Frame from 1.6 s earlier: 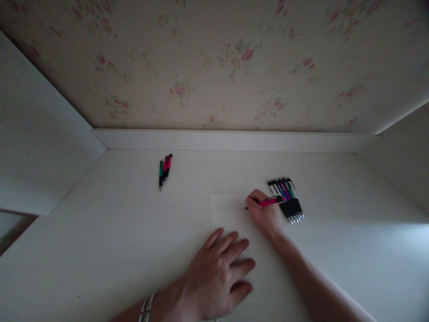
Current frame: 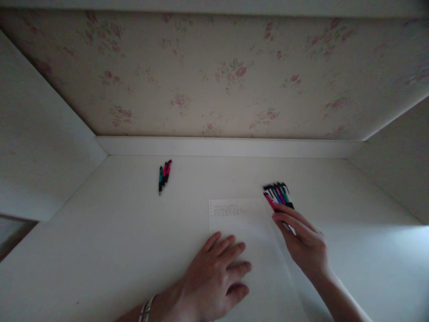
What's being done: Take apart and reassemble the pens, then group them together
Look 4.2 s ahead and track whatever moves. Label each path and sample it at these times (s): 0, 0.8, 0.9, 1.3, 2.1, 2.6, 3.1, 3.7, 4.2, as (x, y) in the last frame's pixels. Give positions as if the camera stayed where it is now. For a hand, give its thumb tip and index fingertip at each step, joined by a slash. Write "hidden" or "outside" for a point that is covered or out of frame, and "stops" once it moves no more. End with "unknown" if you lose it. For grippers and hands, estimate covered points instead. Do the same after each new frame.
teal pen with black grip: (160, 180) (160, 180) (160, 180) (160, 179) (240, 229) (247, 220) (236, 222) (233, 220) (233, 225)
left hand: (248, 290)/(253, 268) (209, 219)/(211, 220) (179, 195)/(176, 196) (158, 192)/(153, 195) (224, 243)/(223, 251) (229, 238)/(230, 223) (220, 231)/(225, 224) (215, 225)/(220, 221) (218, 226)/(221, 229)
right hand: (278, 222)/(272, 219) (272, 226)/(260, 221) (273, 225)/(262, 221) (274, 223)/(264, 222) (236, 240)/(226, 231) (248, 217)/(247, 213) (250, 211)/(243, 218) (248, 212)/(249, 231) (247, 216)/(251, 232)

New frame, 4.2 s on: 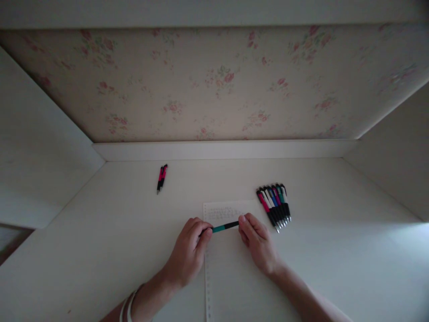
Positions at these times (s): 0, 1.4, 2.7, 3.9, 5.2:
teal pen with black grip: (223, 227) (215, 238) (216, 237) (213, 231) (222, 238)
left hand: (210, 229)/(214, 232) (218, 242)/(216, 238) (219, 243)/(215, 235) (212, 233)/(214, 236) (222, 241)/(223, 256)
right hand: (239, 217)/(244, 235) (232, 224)/(237, 240) (233, 223)/(235, 238) (238, 233)/(232, 237) (235, 221)/(245, 237)

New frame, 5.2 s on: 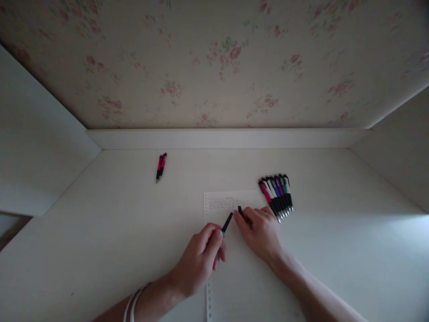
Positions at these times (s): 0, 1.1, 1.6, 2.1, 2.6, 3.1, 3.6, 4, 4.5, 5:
teal pen with black grip: (225, 229) (232, 235) (232, 238) (232, 238) (232, 238) (231, 237) (228, 239) (228, 242) (229, 241) (226, 243)
left hand: (223, 231)/(225, 246) (229, 241)/(228, 260) (228, 238)/(230, 253) (227, 236)/(227, 257) (228, 238)/(228, 254) (231, 242)/(230, 247) (232, 243)/(230, 247) (234, 248)/(231, 243) (226, 238)/(231, 244) (236, 252)/(228, 244)
right hand: (236, 211)/(246, 227) (230, 230)/(235, 252) (234, 227)/(239, 250) (235, 224)/(239, 249) (234, 225)/(237, 249) (234, 224)/(241, 248) stops

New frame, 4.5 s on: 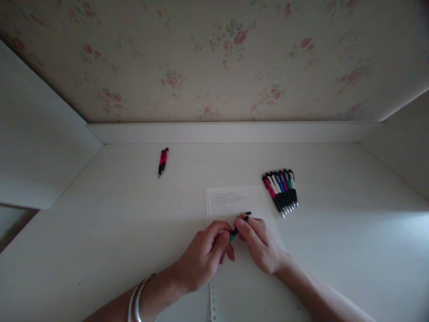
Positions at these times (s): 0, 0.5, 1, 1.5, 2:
left hand: (229, 232)/(234, 238) (239, 246)/(231, 238) (229, 232)/(233, 237) (239, 245)/(232, 240) (228, 231)/(235, 231)

